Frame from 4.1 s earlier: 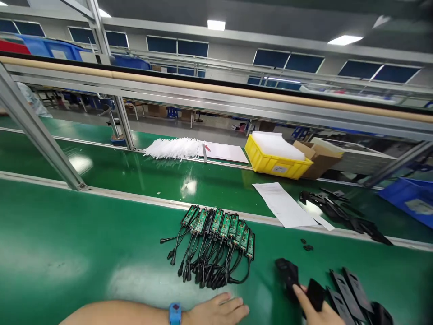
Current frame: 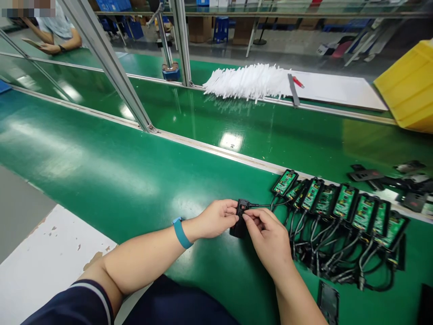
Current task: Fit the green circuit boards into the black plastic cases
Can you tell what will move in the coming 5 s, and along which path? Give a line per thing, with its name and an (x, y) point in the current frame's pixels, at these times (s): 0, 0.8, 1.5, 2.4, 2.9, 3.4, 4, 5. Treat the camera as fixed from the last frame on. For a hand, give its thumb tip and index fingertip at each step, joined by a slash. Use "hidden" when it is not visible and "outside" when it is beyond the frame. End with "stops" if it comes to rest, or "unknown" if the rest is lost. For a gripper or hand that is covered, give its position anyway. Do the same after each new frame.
black plastic case cover: (239, 219) (239, 222) (239, 234) (232, 220) (237, 215) (237, 215) (239, 215) (245, 216)
green circuit board in black shell with cable: (285, 182) (285, 182) (290, 184) (219, 166) (232, 209) (234, 209) (236, 210) (238, 215)
left hand: (243, 219)/(250, 210) (243, 219)/(248, 214) (286, 190)/(275, 181) (223, 166)/(222, 175) (229, 220)/(237, 207) (227, 219)/(238, 207) (226, 217)/(238, 205) (232, 225)/(245, 209)
right hand: (247, 215)/(244, 214) (248, 213)/(249, 204) (242, 224)/(241, 216) (246, 213)/(243, 209) (250, 213)/(246, 204) (258, 205)/(248, 205) (259, 207)/(249, 209) (253, 213)/(252, 212)

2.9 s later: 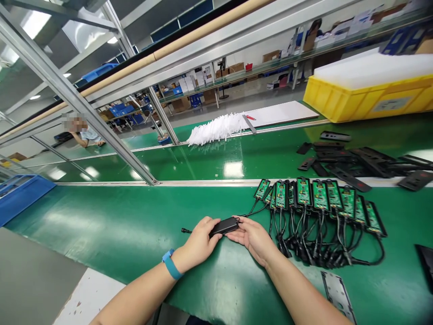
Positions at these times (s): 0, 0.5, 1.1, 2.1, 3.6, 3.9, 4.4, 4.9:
black plastic case cover: (226, 229) (226, 229) (227, 228) (231, 227) (215, 229) (222, 225) stops
green circuit board in black shell with cable: (223, 226) (225, 226) (226, 225) (229, 228) (214, 231) (221, 226) stops
left hand: (220, 234)/(223, 221) (220, 235)/(225, 221) (219, 234)/(225, 220) (224, 239)/(229, 221) (221, 219)/(220, 230) (217, 233)/(225, 218) (215, 225)/(225, 216) (208, 226)/(221, 218)
right hand: (237, 225)/(232, 218) (239, 215)/(232, 218) (236, 215)/(232, 221) (234, 222)/(236, 222) (228, 233)/(220, 223) (231, 231)/(223, 219) (235, 228)/(229, 216) (237, 232)/(229, 223)

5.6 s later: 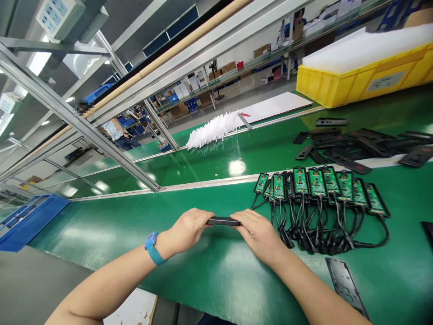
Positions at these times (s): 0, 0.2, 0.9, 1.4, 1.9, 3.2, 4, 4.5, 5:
black plastic case cover: (223, 221) (222, 220) (220, 232) (227, 240) (261, 230) outside stops
green circuit board in black shell with cable: (222, 222) (221, 221) (220, 234) (227, 242) (262, 232) outside stops
black plastic case cover: (346, 285) (346, 285) (346, 285) (346, 285) (346, 285) (346, 285) (260, 251) (240, 236) (235, 231)
black plastic case cover: (428, 235) (428, 235) (428, 235) (428, 235) (428, 235) outside (410, 267) stops
left hand: (208, 225)/(217, 219) (212, 224)/(218, 219) (227, 234)/(223, 239) (231, 234)/(229, 242) (236, 236)/(244, 239) (296, 292)/(321, 291) (262, 254)/(264, 259) (243, 230)/(246, 229) (240, 228)/(239, 223)
right hand: (237, 223)/(228, 219) (235, 223)/(229, 217) (233, 218)/(230, 217) (231, 220)/(229, 219) (264, 204)/(260, 210) outside outside outside (377, 197)/(369, 193)

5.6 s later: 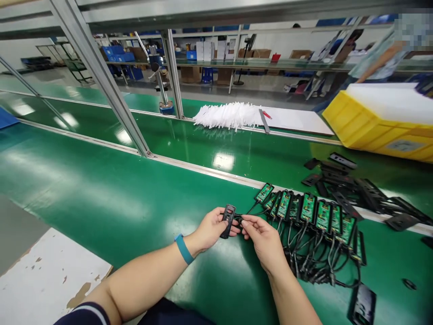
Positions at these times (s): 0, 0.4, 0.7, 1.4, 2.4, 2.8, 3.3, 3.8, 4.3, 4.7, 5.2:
black plastic case cover: (227, 221) (230, 222) (230, 225) (231, 228) (242, 259) (239, 259) (234, 247) (237, 234) (236, 235) (233, 235) (237, 236)
green circuit board in black shell with cable: (265, 192) (265, 192) (265, 192) (265, 192) (270, 191) (265, 188) (208, 180) (221, 220) (220, 220) stops
left hand: (235, 221)/(232, 214) (237, 226)/(234, 216) (237, 229)/(236, 219) (237, 224)/(237, 220) (294, 217)/(280, 209) (277, 195)/(270, 198) (217, 179)/(217, 185) (223, 231)/(227, 220) (221, 232)/(227, 221) (218, 231)/(224, 221) (217, 233)/(223, 221)
right hand: (242, 221)/(240, 218) (237, 224)/(236, 222) (236, 223)/(234, 222) (237, 222)/(239, 214) (235, 234)/(230, 225) (233, 236)/(231, 231) (233, 228)/(232, 229) (239, 227)/(236, 217) (239, 227)/(235, 218) (238, 228)/(235, 218) (240, 221)/(233, 224)

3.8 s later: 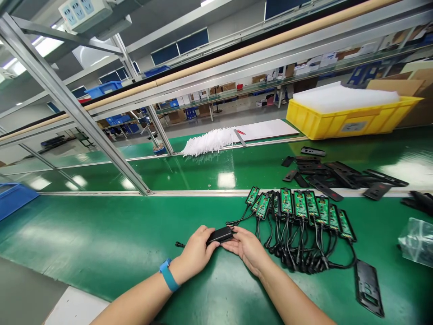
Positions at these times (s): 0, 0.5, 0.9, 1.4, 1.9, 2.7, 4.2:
black plastic case cover: (222, 238) (222, 240) (220, 241) (221, 241) (216, 249) (215, 245) (213, 254)
green circuit board in black shell with cable: (219, 236) (220, 236) (218, 237) (221, 239) (216, 250) (214, 246) (213, 256)
left hand: (217, 242)/(219, 231) (217, 244)/(219, 233) (214, 245)/(217, 234) (214, 247)/(217, 234) (216, 247)/(216, 253) (214, 243)/(211, 252) (209, 257)/(209, 264)
right hand: (230, 235)/(227, 227) (232, 235)/(227, 228) (231, 237)/(227, 229) (228, 229)/(225, 234) (222, 240)/(224, 240) (222, 236)/(223, 236) (218, 245)/(228, 258)

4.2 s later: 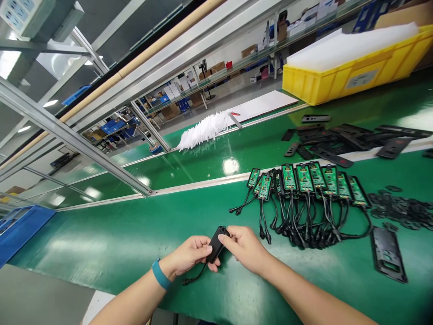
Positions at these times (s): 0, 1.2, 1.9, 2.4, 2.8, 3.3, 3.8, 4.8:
black plastic case cover: (216, 245) (227, 246) (215, 239) (213, 244) (214, 248) (213, 247) (207, 246) (208, 260)
green circuit board in black shell with cable: (216, 246) (227, 248) (215, 241) (214, 246) (215, 250) (213, 249) (207, 248) (208, 261)
left hand: (213, 248)/(215, 254) (223, 252)/(231, 238) (216, 243)/(221, 234) (213, 250)/(218, 239) (212, 253)/(219, 240) (212, 254)/(220, 243) (206, 251)/(211, 237) (211, 265)/(214, 256)
right hand: (221, 235)/(233, 246) (225, 227)/(228, 242) (220, 244)/(214, 238) (216, 247)/(212, 242) (216, 252)/(209, 247) (216, 252)/(208, 246) (220, 252)/(209, 245) (218, 266)/(208, 256)

